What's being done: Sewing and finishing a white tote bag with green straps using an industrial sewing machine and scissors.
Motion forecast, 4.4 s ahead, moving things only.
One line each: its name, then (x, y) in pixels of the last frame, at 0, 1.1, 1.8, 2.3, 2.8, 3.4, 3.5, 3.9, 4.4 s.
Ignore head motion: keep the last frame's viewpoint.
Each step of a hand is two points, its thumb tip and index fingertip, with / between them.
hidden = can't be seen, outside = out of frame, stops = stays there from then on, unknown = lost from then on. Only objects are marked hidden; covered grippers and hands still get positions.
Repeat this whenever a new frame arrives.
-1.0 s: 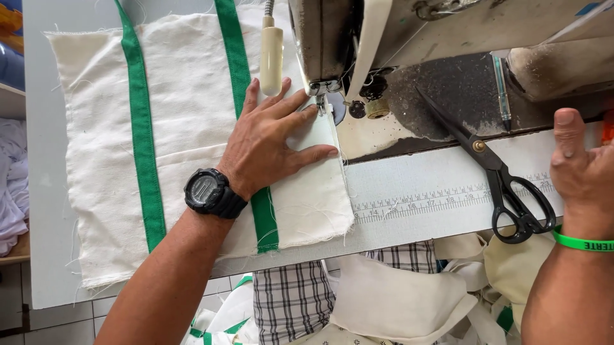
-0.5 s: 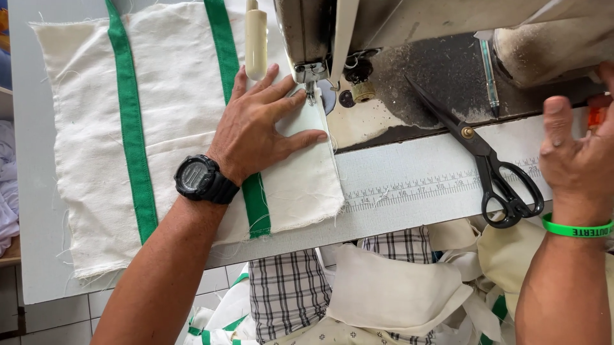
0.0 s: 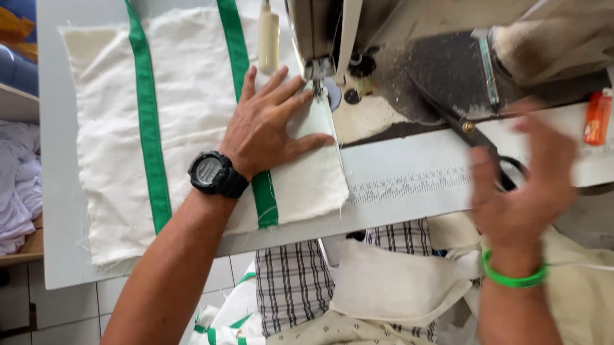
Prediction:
white tote bag with green straps: (202, 136) (209, 136) (209, 132) (210, 132) (204, 135) (204, 129) (203, 126) (203, 114) (200, 86)
left hand: (330, 143)/(311, 97) (329, 201)/(331, 187) (329, 204)/(332, 200) (331, 236)/(338, 202) (325, 192)/(332, 168) (328, 175)/(322, 146) (328, 176)/(320, 146) (325, 166)/(318, 136) (320, 142)/(316, 107)
right hand: (476, 151)/(507, 123) (355, 199)/(348, 193) (350, 194)/(346, 192) (347, 216)/(347, 198) (345, 225)/(341, 205) (342, 223)/(340, 203) (340, 225)/(339, 203) (337, 213)/(336, 193) (330, 186)/(332, 165)

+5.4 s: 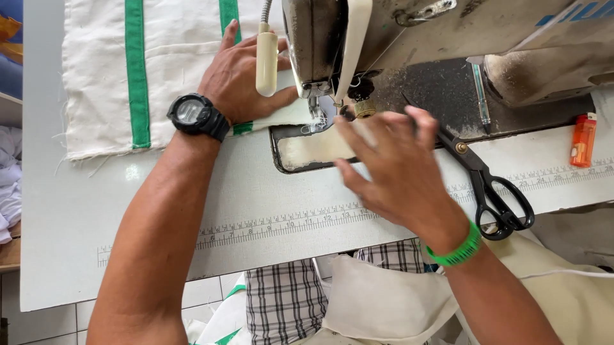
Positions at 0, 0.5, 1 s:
left hand: (298, 91)/(291, 68) (306, 88)/(308, 56) (303, 81)/(305, 55)

